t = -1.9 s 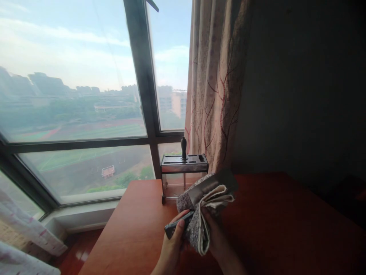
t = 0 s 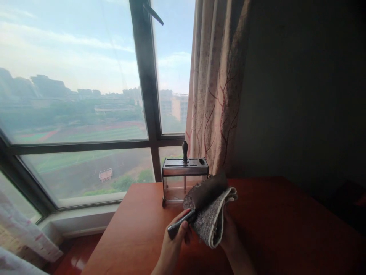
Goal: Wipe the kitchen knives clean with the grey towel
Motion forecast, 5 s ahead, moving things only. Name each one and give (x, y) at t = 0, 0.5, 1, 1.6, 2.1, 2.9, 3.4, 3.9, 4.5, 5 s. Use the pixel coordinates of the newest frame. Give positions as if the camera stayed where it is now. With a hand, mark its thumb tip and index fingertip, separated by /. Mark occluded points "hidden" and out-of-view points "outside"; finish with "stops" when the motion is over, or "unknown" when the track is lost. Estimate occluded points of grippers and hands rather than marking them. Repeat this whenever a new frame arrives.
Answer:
cleaver with black handle: (202, 196) (203, 196) (208, 199) (206, 199) (202, 192) (208, 198) (209, 199) (206, 202) (180, 210) (181, 213)
grey towel: (213, 216) (211, 212) (223, 206) (215, 208) (208, 209) (223, 209) (218, 209) (237, 200) (212, 222) (215, 221)
left hand: (187, 221)/(189, 210) (183, 218)/(188, 211) (191, 223)/(195, 215) (194, 229)/(196, 217) (184, 220)/(187, 212) (189, 224)/(191, 210) (190, 222)/(190, 209) (180, 215)/(184, 211) (160, 208)/(161, 213) (161, 210)/(162, 216)
right hand: (221, 205)/(209, 205) (212, 212)/(208, 207) (223, 202)/(218, 199) (211, 208)/(210, 201) (202, 209)/(204, 198) (221, 209)/(220, 206) (216, 208)/(214, 204) (234, 201)/(233, 196) (211, 224)/(208, 211) (215, 216)/(210, 210)

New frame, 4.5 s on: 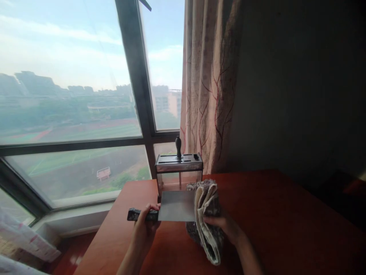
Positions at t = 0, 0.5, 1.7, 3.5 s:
cleaver with black handle: (174, 206) (175, 209) (182, 203) (186, 198)
grey towel: (206, 216) (208, 216) (219, 202) (220, 203)
left hand: (154, 206)/(155, 210) (155, 207)/(156, 213) (157, 206)/(163, 209) (158, 210)/(167, 210)
right hand: (205, 219)/(202, 206) (209, 211)/(204, 204) (218, 196)/(214, 194) (222, 203)/(219, 198)

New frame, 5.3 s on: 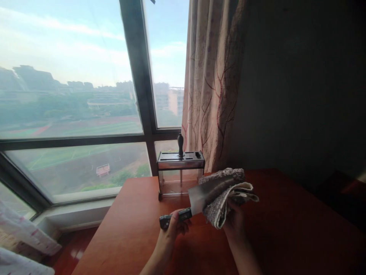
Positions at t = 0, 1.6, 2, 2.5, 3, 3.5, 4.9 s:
cleaver with black handle: (202, 196) (203, 197) (180, 197) (176, 203) (172, 208) (165, 218) (155, 231)
grey towel: (227, 196) hidden (215, 201) (213, 204) (206, 209) (201, 231) (181, 242)
left hand: (178, 211)/(188, 213) (178, 211)/(186, 210) (152, 201)/(160, 204) (145, 199)/(150, 208) (143, 200)/(149, 207) (139, 198)/(147, 206) (135, 201)/(143, 210)

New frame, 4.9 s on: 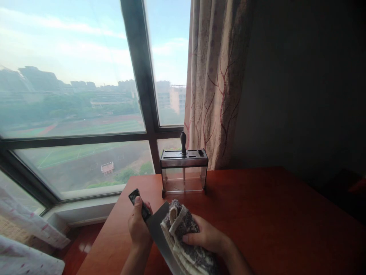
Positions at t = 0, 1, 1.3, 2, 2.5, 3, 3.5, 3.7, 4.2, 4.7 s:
cleaver with black handle: (159, 228) (161, 236) (158, 230) (167, 239) (157, 229) (166, 243) (156, 229) (157, 228) (165, 245) (160, 234)
grey towel: (185, 238) (184, 233) (185, 235) (187, 230) (185, 237) (186, 236) (187, 241) (191, 246) (189, 241) (190, 246)
left hand: (139, 198)/(147, 207) (144, 201)/(152, 210) (141, 199)/(149, 207) (154, 201)/(160, 213) (138, 199)/(143, 205) (155, 201)/(162, 213) (138, 198)/(145, 206) (137, 198)/(143, 205) (154, 201)/(161, 213) (147, 199)/(153, 209)
right hand: (185, 245)/(175, 221) (181, 236)/(177, 215) (181, 239)/(175, 219) (184, 217)/(181, 209) (183, 235)/(175, 219) (183, 229)/(177, 213) (184, 242)/(176, 224) (188, 248)/(180, 238) (184, 237)/(176, 227) (188, 246)/(179, 240)

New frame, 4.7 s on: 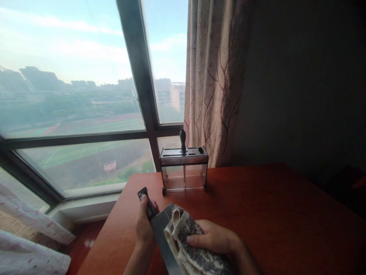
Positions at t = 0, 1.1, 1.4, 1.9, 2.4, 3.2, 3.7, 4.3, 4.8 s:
cleaver with black handle: (161, 231) (176, 239) (163, 227) (168, 241) (158, 228) (156, 228) (160, 219) (182, 200) (185, 189)
grey towel: (190, 243) (196, 215) (198, 227) (191, 233) (188, 242) (186, 239) (194, 228) (218, 199) hidden
left hand: (147, 197)/(154, 207) (154, 199)/(161, 211) (137, 197)/(142, 203) (153, 199)/(161, 211) (139, 197)/(146, 204) (137, 197)/(143, 203) (130, 198)/(135, 203) (156, 193)/(163, 198) (160, 194)/(163, 200)
right hand: (188, 243)/(179, 237) (199, 197)/(195, 196) (195, 210)/(190, 206) (186, 226)/(181, 216) (186, 243)/(178, 231) (184, 240)/(176, 226) (190, 218)/(188, 208) (217, 188)/(219, 191) unknown

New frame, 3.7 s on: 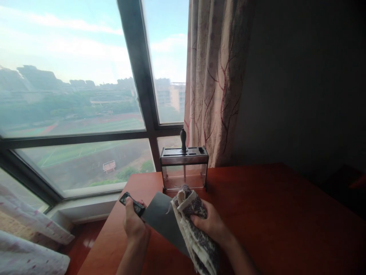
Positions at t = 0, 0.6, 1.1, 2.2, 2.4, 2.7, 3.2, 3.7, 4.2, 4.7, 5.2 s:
cleaver with black handle: (161, 218) (182, 199) (185, 189) (183, 186) (187, 186) (187, 189) (201, 193) (199, 191) (206, 191) (199, 191) (200, 185)
grey towel: (194, 227) (218, 198) hidden (222, 201) (219, 200) (214, 196) (226, 193) (206, 201) (227, 193) (203, 203) (200, 201)
left hand: (130, 198)/(135, 202) (157, 192)/(164, 198) (160, 194)/(164, 200) (158, 195)/(162, 203) (160, 196)/(168, 199) (164, 199)/(171, 201) (186, 208)/(191, 210) (189, 214)/(184, 193) (191, 211)/(185, 191) (191, 214)/(184, 192) (185, 207)/(183, 193)
right hand: (190, 217)/(188, 207) (217, 188)/(219, 190) unknown

